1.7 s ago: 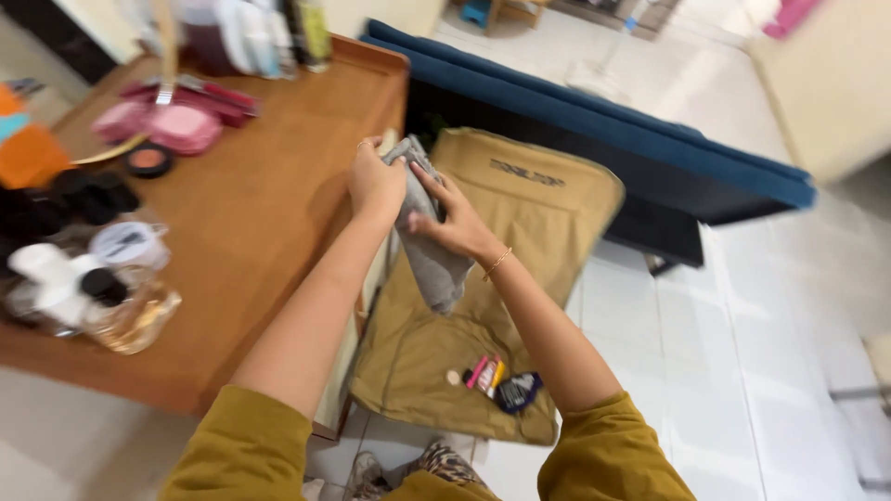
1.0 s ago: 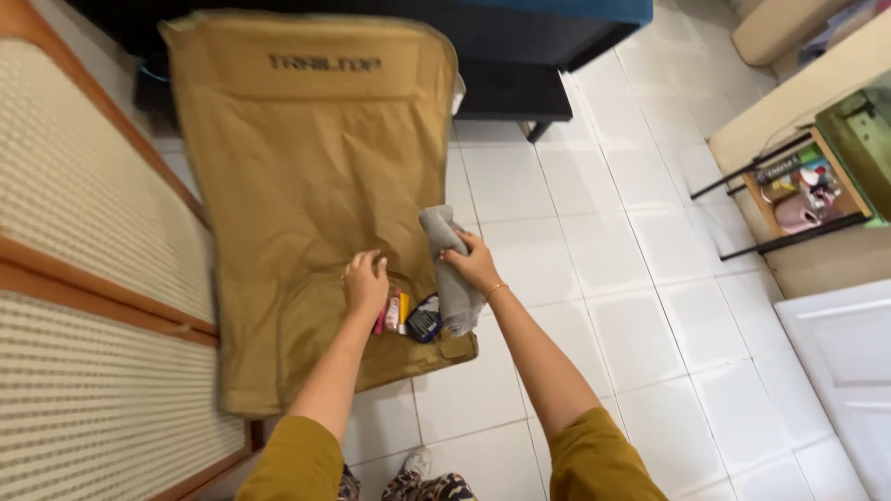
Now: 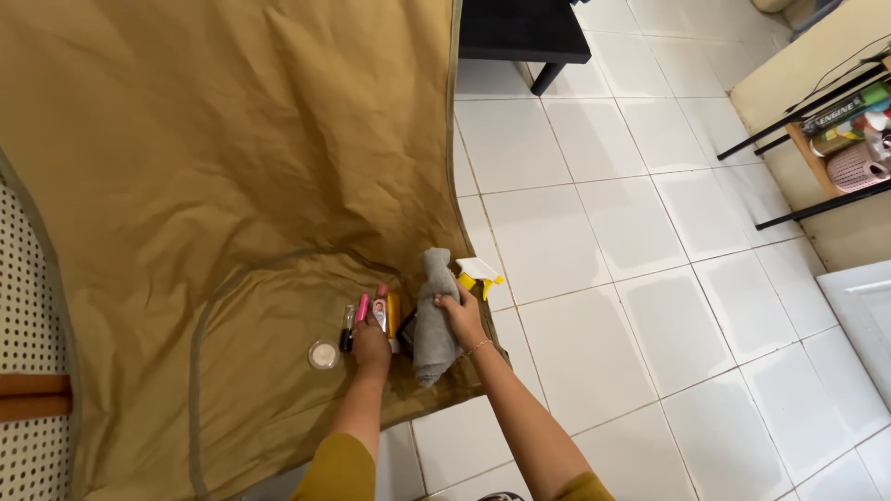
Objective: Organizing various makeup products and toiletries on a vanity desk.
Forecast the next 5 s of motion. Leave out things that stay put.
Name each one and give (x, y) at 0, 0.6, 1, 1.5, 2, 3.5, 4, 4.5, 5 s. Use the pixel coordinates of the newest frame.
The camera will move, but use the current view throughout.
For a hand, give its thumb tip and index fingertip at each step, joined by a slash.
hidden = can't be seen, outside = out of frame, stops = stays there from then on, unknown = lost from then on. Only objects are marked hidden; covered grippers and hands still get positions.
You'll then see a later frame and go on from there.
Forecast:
grey cloth: (434, 320) (432, 314) (346, 306) (251, 280) (100, 247) outside hidden outside hidden
small clear bottle with pink cap: (380, 309) (369, 312) (341, 293) (262, 238) (210, 215) outside outside outside hidden
left hand: (373, 323)/(370, 312) (371, 333)/(356, 324) (328, 343)/(313, 311) (207, 310)/(182, 245) (79, 268)/(145, 232) outside unknown
right hand: (439, 299)/(443, 273) (436, 294)/(443, 268) (329, 287)/(338, 224) (208, 206)/(244, 157) outside/(18, 10) outside unknown

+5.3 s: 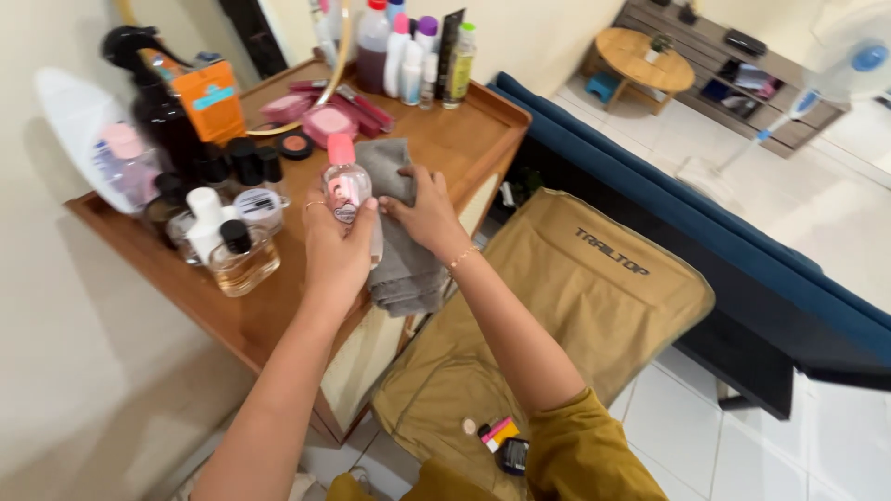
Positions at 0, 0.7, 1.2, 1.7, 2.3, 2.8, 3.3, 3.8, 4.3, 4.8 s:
grey cloth: (401, 234) (392, 255) stops
small clear bottle with pink cap: (345, 182) (319, 181) (411, 119) (422, 100) (428, 112) (431, 103) stops
left hand: (368, 200)/(323, 164) (345, 203)/(308, 170) (413, 146)/(404, 122) (428, 134)/(413, 116) (428, 135)/(418, 123) (430, 131)/(417, 116) (423, 133)/(417, 123) (425, 135)/(417, 125) (424, 136)/(418, 127) (420, 135)/(411, 123)
right hand: (382, 202)/(404, 168) (338, 189)/(332, 167) (421, 118)/(416, 97) (426, 145)/(430, 115) (436, 148)/(438, 128) (433, 141)/(441, 126) (426, 139)/(444, 126) stops

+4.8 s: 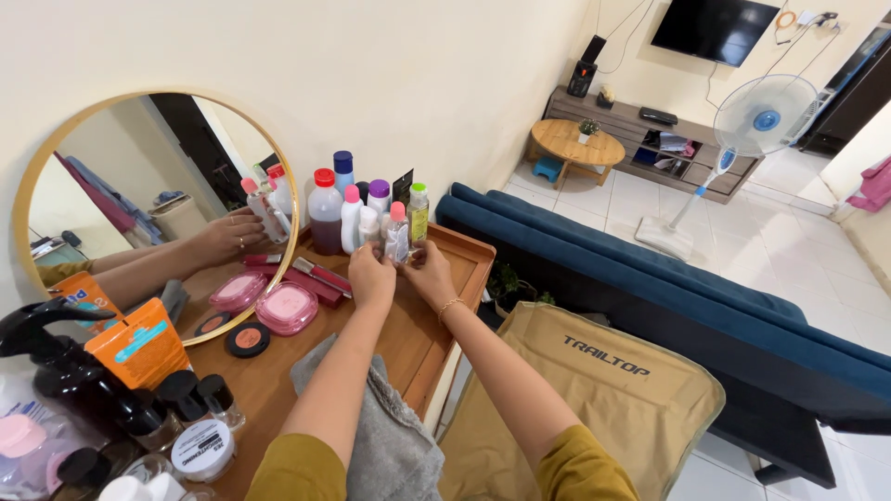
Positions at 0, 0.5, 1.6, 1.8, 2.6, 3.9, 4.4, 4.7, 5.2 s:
grey cloth: (383, 426) (383, 426) (519, 451) (573, 467) outside outside outside outside outside
yellow sunscreen tube: outside outside outside outside outside outside outside outside (562, 500)
left hand: (387, 256)/(376, 245) (375, 263)/(367, 251) (518, 375)/(484, 350) (560, 403)/(530, 383) outside outside outside outside outside/(562, 496)
right hand: (393, 263)/(415, 245) (387, 298)/(397, 284) (550, 394)/(544, 385) (548, 477)/(576, 426) outside outside outside/(617, 494) outside/(618, 474) (633, 465)/(622, 456)

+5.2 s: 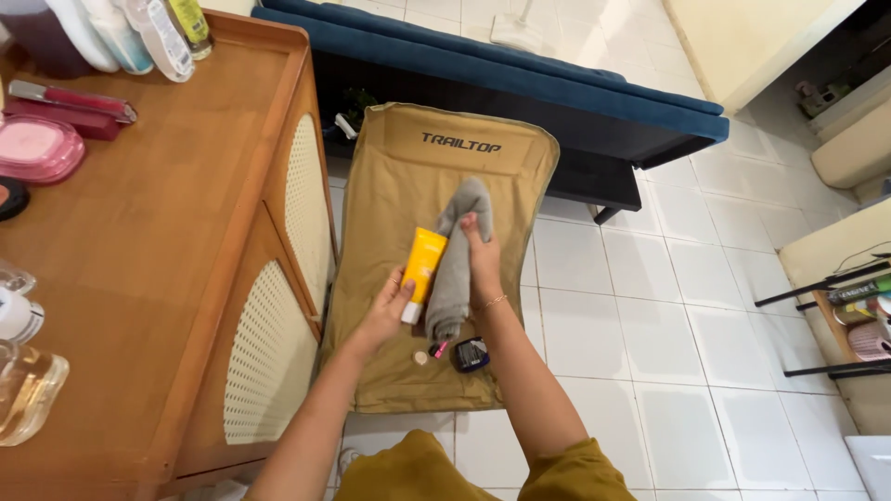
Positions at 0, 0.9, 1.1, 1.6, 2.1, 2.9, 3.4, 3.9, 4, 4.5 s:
grey cloth: (455, 262) (426, 265) (436, 259) (417, 257) (410, 263) (391, 260) (366, 259) (156, 266) (145, 284) (115, 307)
yellow sunscreen tube: (420, 271) (413, 267) (412, 266) (392, 240) (385, 236) (344, 229) (297, 221) (62, 249) (19, 257) (42, 231)
left hand: (413, 282)/(420, 268) (400, 263)/(408, 257) (405, 266)/(419, 274) (392, 258)/(388, 249) (376, 249)/(376, 240) (348, 237)/(357, 229) (297, 231)/(307, 218) (61, 278)/(47, 261) (11, 284)/outside outside/(26, 235)
right hand: (466, 217)/(461, 218) (410, 249)/(436, 212) (430, 231)/(443, 212) (409, 235)/(421, 207) (404, 240)/(424, 211) (396, 246)/(403, 213) (365, 238)/(366, 210) (122, 239)/(112, 160) (95, 260)/(73, 195) (31, 226)/(10, 196)

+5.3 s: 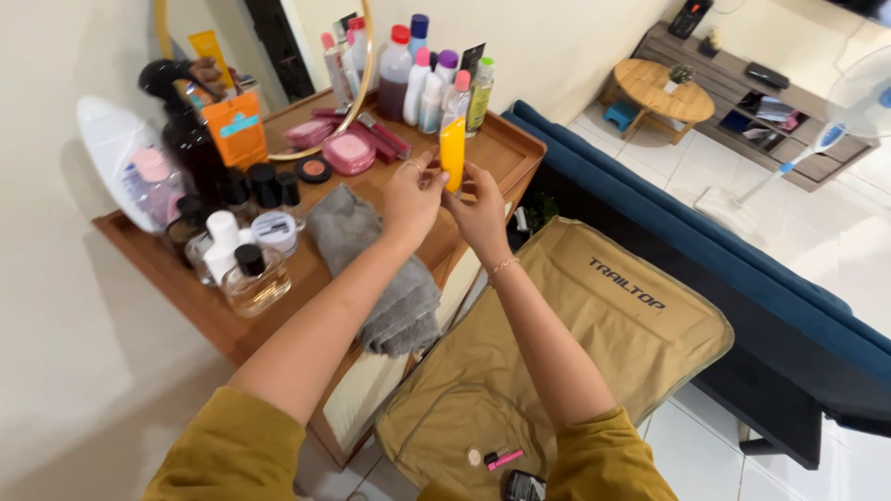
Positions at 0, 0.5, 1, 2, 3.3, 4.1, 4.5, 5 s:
grey cloth: (379, 276) (379, 276) (379, 276) (379, 276) (379, 276) (381, 310) (453, 274) (568, 333)
yellow sunscreen tube: (451, 156) (489, 148) (487, 137) (481, 141) (489, 133) stops
left hand: (441, 173)/(436, 156) (470, 157)/(470, 142) (473, 173)/(470, 151) (466, 185)/(464, 161) (465, 175)/(462, 151) (402, 208)/(389, 182) (426, 208)/(423, 228) (561, 303)/(539, 284)
right hand: (437, 192)/(458, 161) (477, 173)/(493, 155) (476, 159)/(490, 140) (469, 164)/(485, 145) (469, 179)/(492, 155) (381, 273)/(391, 229) (480, 250)/(486, 232) (601, 348)/(610, 331)

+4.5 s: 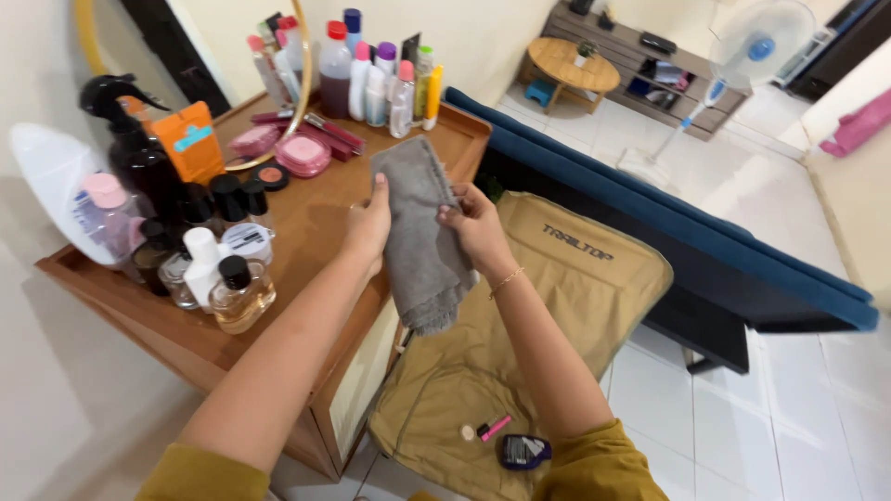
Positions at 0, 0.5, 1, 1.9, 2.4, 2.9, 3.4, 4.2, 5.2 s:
grey cloth: (422, 234) (519, 271) (576, 359) (558, 433) (555, 434) (546, 401) (539, 368) (538, 357) (508, 330)
small round beige compact: (468, 433) (468, 433) (468, 433) (486, 420) (496, 413) (526, 382) (526, 377) (527, 364) (500, 305)
left hand: (384, 178)/(381, 202) (523, 253)/(499, 240) (566, 321)/(567, 324) (503, 421)/(504, 412) (504, 418)/(496, 407) (521, 370)/(524, 370) (529, 361)/(536, 356) (524, 354)/(536, 361) (509, 325)/(497, 292)
right hand: (441, 212)/(445, 194) (565, 284)/(570, 266) (580, 357)/(604, 344) (566, 408)/(580, 410) (564, 410)/(575, 412) (556, 382)/(570, 373) (556, 346)/(571, 335) (571, 333)/(573, 324) (536, 314)/(536, 287)

